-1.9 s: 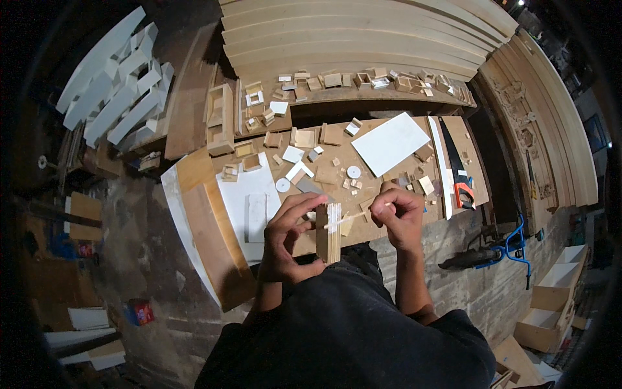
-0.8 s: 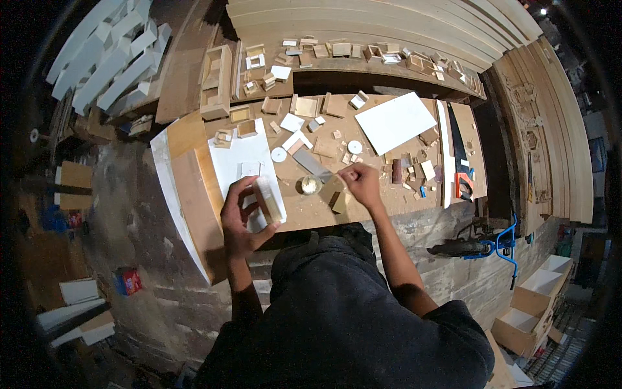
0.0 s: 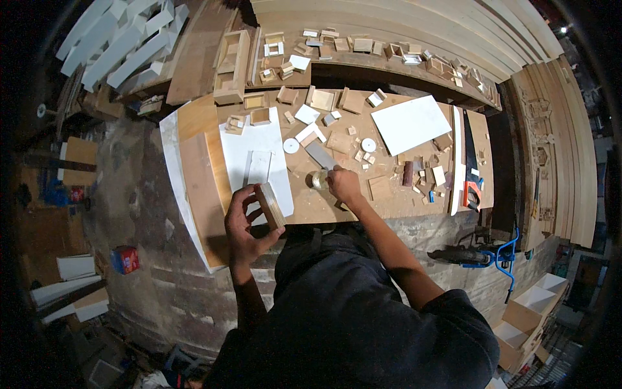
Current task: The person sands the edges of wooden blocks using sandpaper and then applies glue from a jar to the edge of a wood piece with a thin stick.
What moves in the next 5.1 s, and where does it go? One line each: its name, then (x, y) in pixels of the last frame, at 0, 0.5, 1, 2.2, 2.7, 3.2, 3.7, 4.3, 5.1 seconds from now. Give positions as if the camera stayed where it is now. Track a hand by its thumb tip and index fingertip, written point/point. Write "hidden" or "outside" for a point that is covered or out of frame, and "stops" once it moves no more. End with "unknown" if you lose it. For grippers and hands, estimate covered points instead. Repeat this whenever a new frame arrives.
plywood block: (269, 206) (277, 205) (328, 194) (405, 216) (441, 208) (443, 206) (404, 213) (364, 205) (405, 211)
thin wooden glue stick: (322, 175) (330, 173) (368, 184) (425, 205) (447, 214) (450, 213) (424, 210) (385, 209) (419, 213)
left hand: (282, 228)/(256, 186) (290, 228)/(266, 184) (328, 225)/(323, 160) (398, 251)/(402, 171) (438, 248)/(434, 163) (440, 244)/(440, 161) (400, 251)/(400, 165) (360, 245)/(359, 168) (394, 237)/(405, 167)
right hand: (328, 181)/(332, 179) (342, 171)/(345, 174) (393, 174)/(391, 177) (451, 203)/(447, 206) (469, 210)/(467, 213) (465, 221)/(471, 216) (442, 219)/(452, 213) (409, 215)/(414, 208) (444, 206)/(443, 208)

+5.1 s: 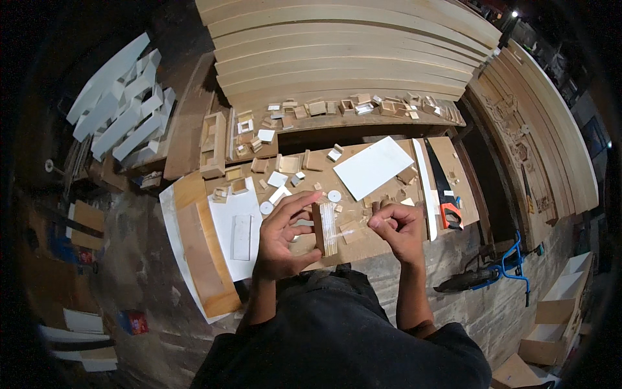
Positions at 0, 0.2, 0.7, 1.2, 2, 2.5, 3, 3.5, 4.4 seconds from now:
plywood block: (325, 229) (337, 227) (369, 226) (381, 234) (383, 240) (369, 237) (286, 232) (249, 248) (255, 247)
thin wooden glue stick: (348, 231) (364, 231) (388, 214) (392, 217) (398, 232) (386, 219) (327, 221) (301, 233) (299, 229)
left hand: (322, 252)/(314, 193) (336, 248)/(327, 192) (365, 248)/(361, 193) (375, 257)/(375, 202) (386, 261)/(376, 210) (368, 259)/(359, 207) (302, 252)/(270, 213) (262, 262)/(235, 235) (270, 263)/(242, 234)
right hand: (371, 220)/(371, 223) (384, 221)/(385, 224) (406, 215)/(405, 216) (411, 208)/(410, 210) (413, 223)/(412, 224) (403, 216)/(402, 218) (340, 216)/(343, 215) (304, 234)/(310, 232) (303, 231)/(308, 230)

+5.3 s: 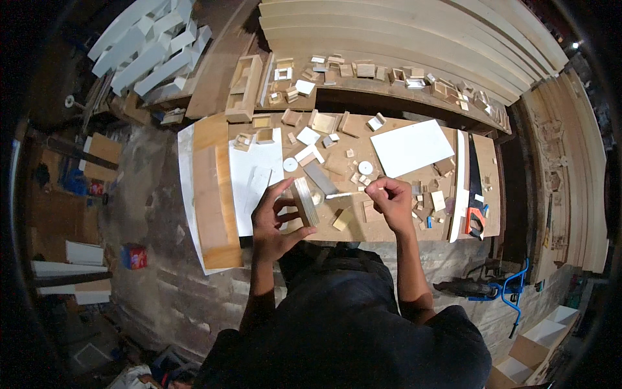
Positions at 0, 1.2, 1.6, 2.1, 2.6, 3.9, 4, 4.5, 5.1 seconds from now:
plywood block: (304, 201) (371, 210) (372, 220) (377, 227) (375, 226) (386, 216) (386, 214) (386, 209) (387, 209)
thin wooden glue stick: (347, 194) (393, 234) (392, 236) (390, 244) (387, 254) (409, 209) (406, 223) (403, 209) (398, 229)
left hand: (316, 227)/(290, 180) (373, 244)/(365, 177) (372, 255)/(365, 188) (378, 263)/(371, 194) (378, 254)/(371, 192) (382, 241)/(390, 186) (381, 238)/(391, 184) (380, 237)/(389, 178) (384, 236)/(385, 177)
right hand: (366, 189)/(366, 193) (418, 225)/(414, 233) (416, 230)/(414, 235) (417, 234)/(413, 240) (411, 243)/(409, 249) (430, 203)/(426, 212) (423, 213)/(421, 220) (421, 207)/(419, 214) (418, 219)/(416, 226)

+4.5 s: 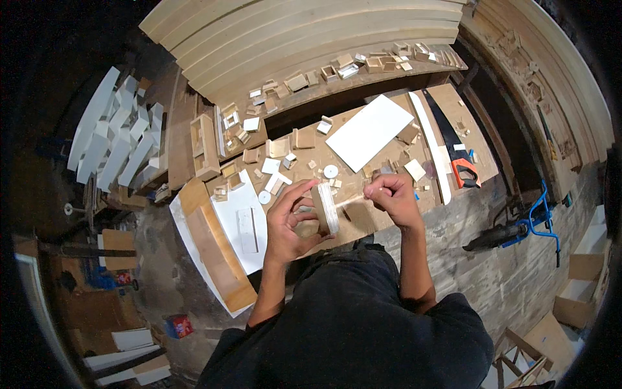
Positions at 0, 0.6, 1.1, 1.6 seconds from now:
plywood block: (325, 209) (323, 209) (323, 215) (327, 230)
thin wooden glue stick: (348, 201) (351, 221) (353, 226) (345, 232)
left hand: (333, 236)/(314, 181) (333, 235)/(308, 182) (335, 237)/(311, 186) (334, 251)/(314, 202)
right hand: (364, 192)/(367, 199) (366, 204)/(369, 211) (369, 211)/(372, 219) (365, 214)/(368, 219)

